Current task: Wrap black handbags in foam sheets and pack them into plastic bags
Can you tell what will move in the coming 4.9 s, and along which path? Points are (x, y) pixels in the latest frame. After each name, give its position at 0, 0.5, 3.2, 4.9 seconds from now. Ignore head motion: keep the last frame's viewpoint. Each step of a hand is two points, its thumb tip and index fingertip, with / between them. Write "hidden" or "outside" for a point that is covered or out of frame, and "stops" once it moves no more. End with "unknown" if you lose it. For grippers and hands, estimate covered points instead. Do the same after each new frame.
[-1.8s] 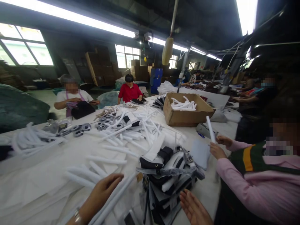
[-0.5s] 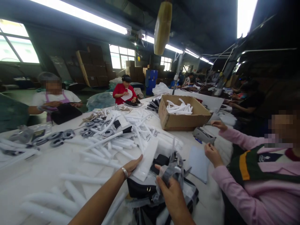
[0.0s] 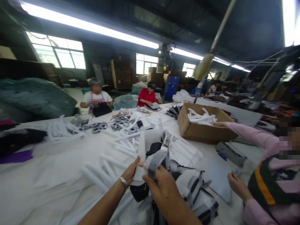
black handbag with foam wrapping: (149, 159) outside hidden hidden
bunch of foam-wrapped black handbags: (187, 184) hidden (197, 173) (198, 220)
left hand: (140, 156)/(148, 164) outside (167, 164)/(170, 168) unknown

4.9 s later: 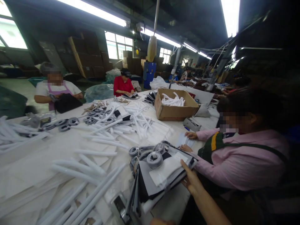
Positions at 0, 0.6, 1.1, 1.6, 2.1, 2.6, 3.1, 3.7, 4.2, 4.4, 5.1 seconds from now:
bunch of foam-wrapped black handbags: (163, 171) (163, 165) (159, 161) (156, 157) (153, 155) (143, 163) stops
right hand: (180, 159)/(185, 159) (182, 177)/(183, 176) (174, 175)/(176, 171) (172, 180)/(170, 178) (172, 185)/(169, 182) unknown

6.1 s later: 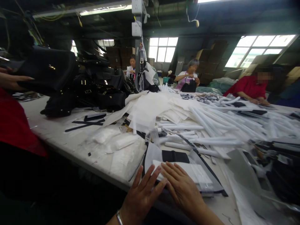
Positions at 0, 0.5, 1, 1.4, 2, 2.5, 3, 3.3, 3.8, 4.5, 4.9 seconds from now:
black handbag with foam wrapping: (178, 170) (178, 168) (180, 167) (179, 167) (179, 170) (179, 166) (181, 153) (180, 152) (178, 147) (179, 156) (175, 157)
thin translucent foam strip: hidden hidden hidden hidden hidden hidden (165, 174) (158, 170) (158, 168) (162, 212) (165, 203)
left hand: (157, 189)/(167, 180) (153, 184)/(163, 178) (162, 188)/(168, 180) (159, 185)/(170, 180) (156, 184)/(169, 179) (159, 195)/(168, 173) (155, 163)/(166, 149) (156, 161)/(166, 146) (157, 155)/(165, 140) (157, 165)/(167, 151) (156, 170)/(169, 159)
right hand: (166, 181)/(158, 169) (170, 189)/(163, 176) (176, 188)/(167, 178) (189, 192)/(179, 179) (178, 204)/(174, 208) (176, 211)/(177, 198) (177, 186)/(172, 183) (160, 181)/(155, 170) (158, 187)/(155, 175) (169, 209)/(160, 208) (175, 215)/(164, 210)

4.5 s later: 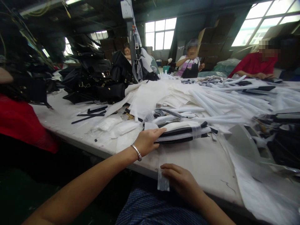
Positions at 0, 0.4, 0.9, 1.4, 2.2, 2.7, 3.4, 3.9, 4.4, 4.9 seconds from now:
black handbag with foam wrapping: (177, 132) (174, 134) (173, 133) (172, 136) (167, 133) (169, 132) (170, 133) (172, 134) (173, 135) (173, 137)
thin translucent foam strip: (163, 178) (166, 172) (167, 166) (165, 166) hidden hidden hidden (162, 167) (162, 167) (163, 175)
left hand: (157, 143)/(166, 129) (157, 147)/(168, 136) (156, 145)/(168, 134) (161, 150)/(168, 144) (161, 146)/(167, 142) (161, 146)/(166, 143) (160, 147)/(165, 143) (157, 149)/(160, 143) (156, 151)/(161, 144) (157, 150)/(164, 145)
right hand: (170, 176)/(162, 176) (175, 180)/(165, 177) (175, 178)/(172, 177) (173, 175)/(167, 166) (153, 120)/(153, 123) (162, 135)/(155, 135) (168, 141)/(161, 139) (169, 145)/(160, 145) (173, 156)/(164, 152) (167, 175)/(160, 174)

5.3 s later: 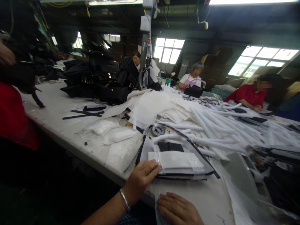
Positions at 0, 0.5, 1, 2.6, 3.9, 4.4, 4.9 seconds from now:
black handbag with foam wrapping: (173, 159) (168, 157) (168, 155) (170, 157) hidden hidden (168, 158)
thin translucent foam strip: (160, 200) (158, 166) (152, 155) (155, 154) hidden hidden (163, 163)
piece of clear tape: hidden hidden hidden hidden (284, 214) (286, 215) outside
left hand: (155, 173)/(162, 167) (149, 176)/(158, 165) (150, 177)/(156, 161) (154, 177)/(160, 169) unknown
right hand: (168, 217)/(159, 210) (164, 166)/(160, 173) (161, 162)/(157, 151) (159, 156)/(154, 147) outside/(292, 193) outside outside

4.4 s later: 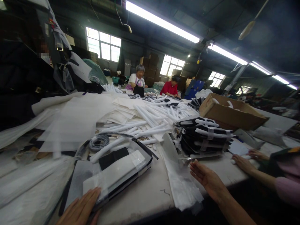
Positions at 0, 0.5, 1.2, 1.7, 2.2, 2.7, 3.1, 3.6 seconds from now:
black handbag with foam wrapping: hidden (112, 172) (103, 175) (106, 176) (106, 174) (107, 168) (110, 169) (110, 172)
thin translucent foam strip: hidden (102, 185) (91, 187) (94, 191) (94, 189) (94, 184) (93, 184) (96, 184)
piece of clear tape: (187, 162) (190, 171) (89, 197) (96, 187) (94, 185) (97, 181) hidden hidden
right hand: (195, 163)/(193, 163) (196, 175)/(196, 172) (93, 209)/(100, 201) (98, 184)/(99, 181) (96, 184)/(95, 177) (92, 183)/(101, 164) (91, 158)/(102, 154) (91, 175)/(96, 165)

